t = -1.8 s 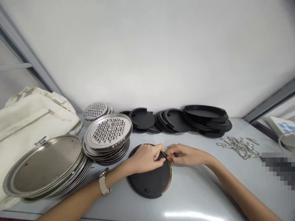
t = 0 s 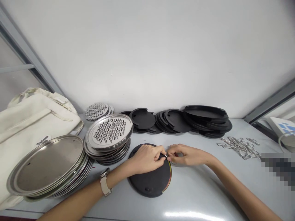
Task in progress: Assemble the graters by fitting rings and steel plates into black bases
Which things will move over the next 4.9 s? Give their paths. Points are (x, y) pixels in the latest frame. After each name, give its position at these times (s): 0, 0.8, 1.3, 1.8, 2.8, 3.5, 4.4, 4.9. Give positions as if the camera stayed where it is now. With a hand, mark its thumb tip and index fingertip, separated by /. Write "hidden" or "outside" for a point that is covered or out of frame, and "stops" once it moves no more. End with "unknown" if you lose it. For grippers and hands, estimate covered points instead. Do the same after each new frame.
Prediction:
small metal wire ring clip: (165, 155) (166, 155) (165, 154) (166, 149) (164, 150) (163, 152) (164, 153) (165, 154)
left hand: (162, 159)/(163, 157) (164, 159)/(164, 157) (165, 157)/(160, 156) (164, 150)/(161, 153) (161, 147)/(161, 148) (158, 147)/(160, 148) (164, 160)/(163, 153) (163, 158)/(161, 154)
right hand: (168, 159)/(177, 163) (168, 157)/(175, 159) (169, 156)/(175, 157) (167, 154)/(167, 152) (166, 152)/(173, 160) (167, 154)/(176, 163) (167, 158)/(178, 166) (172, 158)/(180, 165)

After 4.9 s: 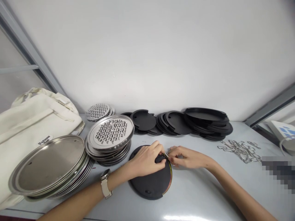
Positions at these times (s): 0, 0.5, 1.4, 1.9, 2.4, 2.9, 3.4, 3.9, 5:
small metal wire ring clip: (165, 156) (164, 155) (165, 156) (166, 157) (188, 170) (177, 163) (166, 150) stops
left hand: (164, 160)/(162, 156) (164, 161)/(161, 154) (164, 160)/(161, 157) (165, 160)/(163, 158) (164, 160)/(163, 158) (164, 160)/(163, 158) (166, 156)/(164, 156) (163, 151)/(163, 150) (163, 152)/(164, 152)
right hand: (172, 160)/(181, 167) (171, 160)/(179, 169) (171, 161)/(179, 166) (169, 158)/(175, 162) (178, 163)/(181, 160) (182, 166)/(184, 164) (169, 151)/(172, 153) (167, 151)/(168, 152) (165, 154)/(165, 152)

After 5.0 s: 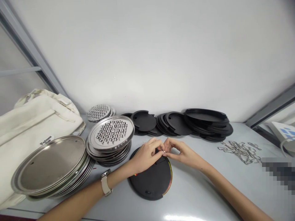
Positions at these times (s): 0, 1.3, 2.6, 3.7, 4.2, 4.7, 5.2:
small metal wire ring clip: (164, 150) (161, 147) (164, 155) (165, 155) (165, 156) stops
left hand: (163, 152)/(164, 152) (160, 146)/(160, 145) (163, 161)/(159, 159) (165, 160)/(161, 156) stops
right hand: (165, 154)/(165, 152) (166, 149)/(167, 154) (166, 154)/(177, 163) (171, 159)/(177, 162) stops

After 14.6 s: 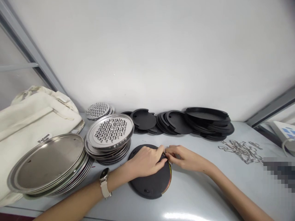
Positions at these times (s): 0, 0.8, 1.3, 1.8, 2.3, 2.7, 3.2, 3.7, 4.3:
small metal wire ring clip: (166, 156) (165, 155) (165, 155) (167, 161) (184, 175) (190, 178) (183, 170) (171, 150) (165, 148)
left hand: (165, 160)/(161, 156) (165, 160)/(161, 156) (165, 159)/(161, 155) (165, 159)/(162, 155) (166, 160)/(163, 156) (165, 159)/(163, 155) (165, 159)/(163, 155) (165, 159)/(164, 154) (164, 152)/(164, 144)
right hand: (169, 156)/(176, 162) (168, 155)/(174, 161) (168, 156)/(175, 161) (166, 156)/(173, 163) (186, 180)/(181, 165) (182, 173)/(182, 167) (187, 174)/(188, 172) (178, 154)/(176, 153) (169, 148)/(171, 149)

